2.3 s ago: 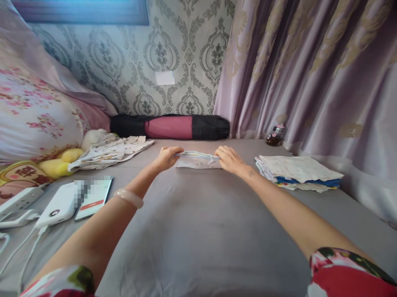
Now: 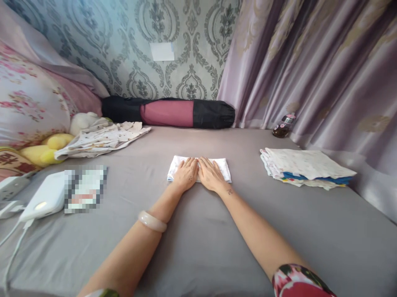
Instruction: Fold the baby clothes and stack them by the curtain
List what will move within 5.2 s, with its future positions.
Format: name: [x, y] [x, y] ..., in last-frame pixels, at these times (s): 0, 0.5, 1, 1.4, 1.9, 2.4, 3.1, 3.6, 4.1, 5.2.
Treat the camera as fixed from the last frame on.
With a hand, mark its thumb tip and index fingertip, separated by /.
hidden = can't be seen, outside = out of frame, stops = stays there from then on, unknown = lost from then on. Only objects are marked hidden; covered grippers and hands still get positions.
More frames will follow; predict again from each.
left hand: [196, 168]/[198, 160] [195, 168]/[196, 161] [198, 169]/[198, 161] [199, 168]/[196, 158] [197, 167]/[195, 159] [195, 166]/[196, 159] [195, 164]/[193, 158] [192, 162]/[190, 155] [191, 165]/[186, 159] [177, 162]/[174, 166]
right hand: [200, 169]/[198, 159] [199, 169]/[196, 160] [202, 169]/[201, 159] [204, 167]/[206, 157] [202, 167]/[201, 157] [200, 167]/[199, 158] [204, 165]/[208, 157] [209, 164]/[214, 156] [211, 166]/[216, 159] [222, 169]/[225, 173]

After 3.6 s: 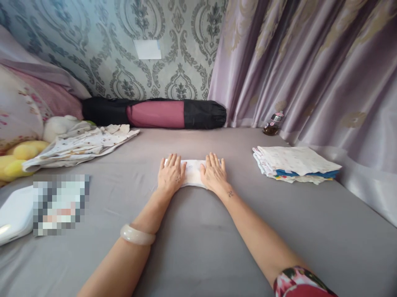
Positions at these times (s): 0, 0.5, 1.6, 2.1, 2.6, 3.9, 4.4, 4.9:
folded white baby garment: [193, 172] [193, 172] [192, 172] [201, 166] [269, 153] [284, 157] [282, 160] [273, 159]
left hand: [185, 164]/[182, 157] [183, 167]/[178, 161] [169, 165]/[165, 169] [185, 156]/[181, 161] [254, 147]/[250, 149] [279, 156]/[277, 158] [294, 155]/[286, 149] [296, 160]/[287, 152]
right hand: [202, 165]/[207, 157] [205, 167]/[209, 160] [216, 170]/[219, 173] [230, 165]/[232, 168] unknown

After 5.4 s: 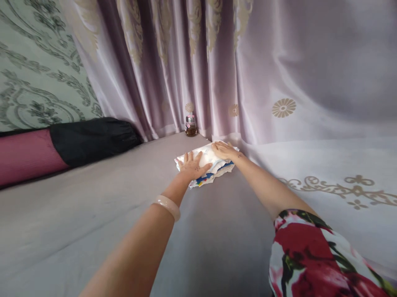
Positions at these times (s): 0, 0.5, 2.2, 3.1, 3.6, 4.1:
left hand: [213, 163]/[201, 152] [209, 164]/[198, 154] [28, 244]/[28, 234] unknown
right hand: [212, 145]/[211, 147] [217, 146]/[214, 144] [118, 194]/[131, 181] [77, 234]/[90, 213] [75, 236]/[87, 214] [75, 235]/[85, 215]

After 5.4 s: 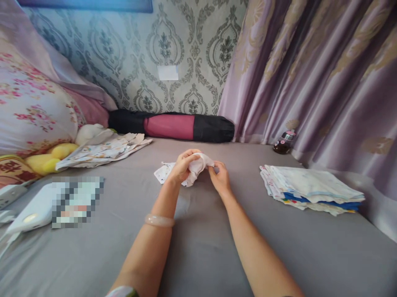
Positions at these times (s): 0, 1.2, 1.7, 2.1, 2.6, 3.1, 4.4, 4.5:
white long-sleeved baby shirt with cartoon print: [188, 168] [214, 168] [214, 188] [219, 182] [224, 183] stops
left hand: [201, 157]/[200, 155] [200, 150]/[197, 145] [216, 160]/[214, 165] [207, 155]/[206, 158] [211, 175]/[212, 177] [217, 179]/[213, 173] [197, 160]/[201, 161] [197, 159]/[200, 160]
right hand: [211, 165]/[211, 165] [226, 154]/[225, 152] [220, 166]/[217, 164] [228, 156]/[227, 159] [236, 153]/[235, 156] [235, 154]/[234, 157] [241, 155]/[241, 157] [241, 155]/[240, 157]

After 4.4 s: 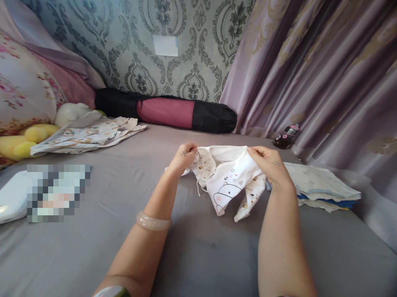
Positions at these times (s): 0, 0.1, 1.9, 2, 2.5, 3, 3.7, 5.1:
white long-sleeved baby shirt with cartoon print: [223, 175] [223, 175] [201, 144] [204, 130] [203, 138] [197, 155] [191, 189] [192, 170]
left hand: [197, 151]/[201, 153] [196, 150]/[200, 152] [172, 98]/[169, 97] [174, 101]/[169, 101] [171, 102]/[175, 106] [145, 105]/[150, 108] [184, 155]/[181, 155] [163, 142]/[156, 147]
right hand: [247, 149]/[244, 151] [246, 149]/[244, 151] [247, 108]/[244, 118] [248, 104]/[245, 113] [243, 108]/[239, 112] [238, 121]/[236, 126] [213, 160]/[213, 162] [226, 147]/[223, 158]

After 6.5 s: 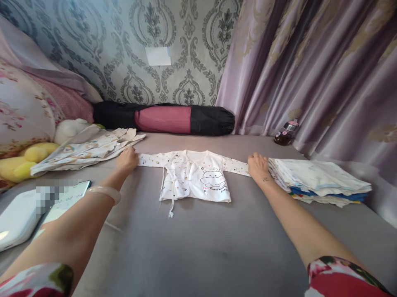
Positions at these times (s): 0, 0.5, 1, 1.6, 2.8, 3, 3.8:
left hand: [136, 154]/[135, 151] [177, 162]/[180, 157] [164, 169]/[163, 171] [166, 197]/[165, 188] [163, 196]/[169, 187] [184, 196]/[190, 190] [181, 187]/[179, 194]
right hand: [251, 162]/[247, 160] [215, 161]/[215, 156] [230, 167]/[225, 164] [228, 193]/[224, 190] [222, 199]/[220, 192] [196, 190]/[194, 191] [197, 183]/[197, 184]

